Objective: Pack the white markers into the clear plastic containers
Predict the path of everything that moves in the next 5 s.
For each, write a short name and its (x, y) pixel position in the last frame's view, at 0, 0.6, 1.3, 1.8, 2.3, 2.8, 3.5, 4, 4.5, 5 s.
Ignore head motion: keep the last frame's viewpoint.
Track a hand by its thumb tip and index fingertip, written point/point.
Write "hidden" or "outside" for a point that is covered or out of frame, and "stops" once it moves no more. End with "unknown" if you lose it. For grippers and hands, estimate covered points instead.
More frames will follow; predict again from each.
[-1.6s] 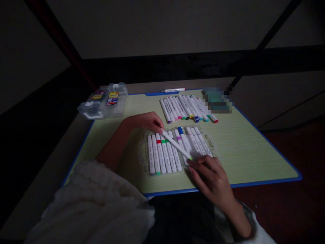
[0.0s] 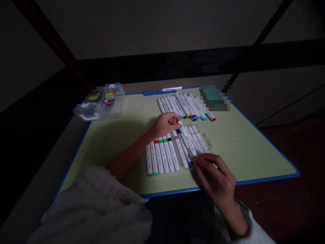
left hand: (182, 127)/(181, 123) (181, 130)/(182, 126) (184, 131)/(191, 130) (185, 137)/(193, 133) (184, 137)/(192, 131) (178, 128)/(184, 131) (177, 129)/(187, 129) (176, 128)/(187, 127) (177, 129)/(186, 130) (175, 123)/(182, 123)
right hand: (198, 166)/(194, 159) (197, 165)/(192, 159) (197, 165)/(191, 159) (195, 165)/(190, 158) (194, 163)/(191, 159) (195, 164)/(191, 159) (194, 163)/(192, 159) (203, 165)/(197, 157) (211, 165)/(202, 157) (199, 124)/(194, 126)

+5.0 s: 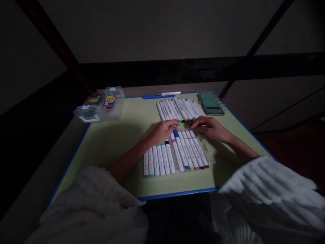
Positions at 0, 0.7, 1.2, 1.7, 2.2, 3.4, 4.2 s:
left hand: (174, 127)/(180, 127) (174, 128)/(179, 130) (177, 134)/(180, 126) (176, 134)/(177, 131) (175, 134)/(177, 131) (175, 131)/(176, 135) (174, 129)/(176, 131)
right hand: (197, 128)/(192, 130) (196, 128)/(191, 132) (191, 134)/(187, 134) (190, 147)/(180, 154) (190, 148)/(181, 156) (188, 140)/(191, 140) (188, 155)/(194, 147)

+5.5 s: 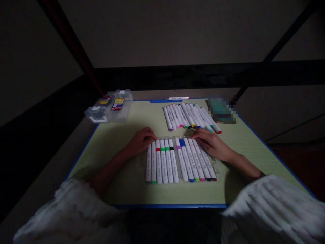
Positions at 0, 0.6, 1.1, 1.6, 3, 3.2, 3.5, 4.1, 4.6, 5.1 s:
left hand: (150, 140)/(157, 142) (152, 139)/(157, 142) (155, 142)/(162, 143) (155, 142)/(162, 144) (162, 149)/(169, 140) stops
right hand: (199, 140)/(191, 142) (199, 140)/(190, 141) (199, 140)/(190, 141) (198, 140)/(190, 142) (197, 140)/(184, 141) (197, 140)/(184, 141) (196, 139)/(185, 139) (192, 143)/(183, 141) (192, 142)/(183, 140) (205, 133)/(200, 131)

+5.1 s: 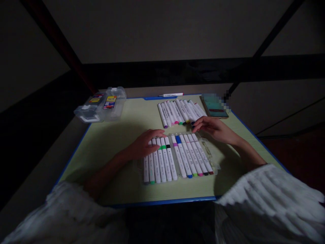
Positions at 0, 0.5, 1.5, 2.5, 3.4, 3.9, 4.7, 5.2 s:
clear plastic marker case with white label: (176, 157) (176, 157) (175, 159) (175, 152) (182, 155) (181, 155) (184, 167) (176, 140)
left hand: (157, 146)/(165, 138) (157, 145)/(165, 137) (147, 135)/(146, 137) (148, 131)/(148, 113) (170, 167)/(182, 152) (169, 168)/(179, 151) (169, 155)/(169, 135) (161, 142)/(155, 123)
right hand: (199, 129)/(195, 127) (198, 130)/(194, 130) (195, 137)/(198, 138) (189, 136)/(190, 137) (192, 127)/(189, 134) (193, 144)/(184, 130) (188, 141)/(179, 128) (191, 134)/(184, 119)

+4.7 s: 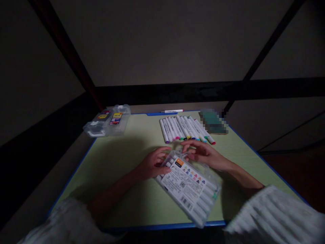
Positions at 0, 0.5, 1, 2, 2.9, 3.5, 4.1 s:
clear plastic marker case with white label: (187, 186) (178, 158) (177, 160) stops
left hand: (171, 173)/(172, 151) (164, 159)/(158, 139) (163, 161)/(159, 140) (162, 162)/(158, 141) (162, 162)/(158, 142) (162, 163)/(158, 144) (162, 162)/(159, 145)
right hand: (189, 158)/(181, 146) (192, 151)/(185, 137) (190, 156)/(188, 139) (190, 155)/(191, 144) (188, 153)/(187, 140) (186, 160)/(184, 145) (186, 160)/(184, 145)

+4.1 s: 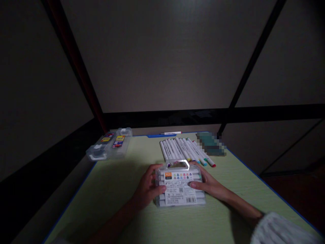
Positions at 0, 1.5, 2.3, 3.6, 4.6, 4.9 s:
clear plastic marker case with white label: (180, 186) (180, 184) (179, 185) (173, 179) (120, 180) (105, 181)
left hand: (166, 188)/(162, 168) (166, 187)/(162, 167) (164, 183)/(157, 160) (161, 171)/(156, 161) (110, 169)/(110, 163) (90, 176)/(91, 170)
right hand: (191, 185)/(187, 168) (190, 183)/(187, 168) (191, 179)/(187, 170) (191, 173)/(183, 167) (187, 175)/(180, 169) (187, 177)/(181, 171)

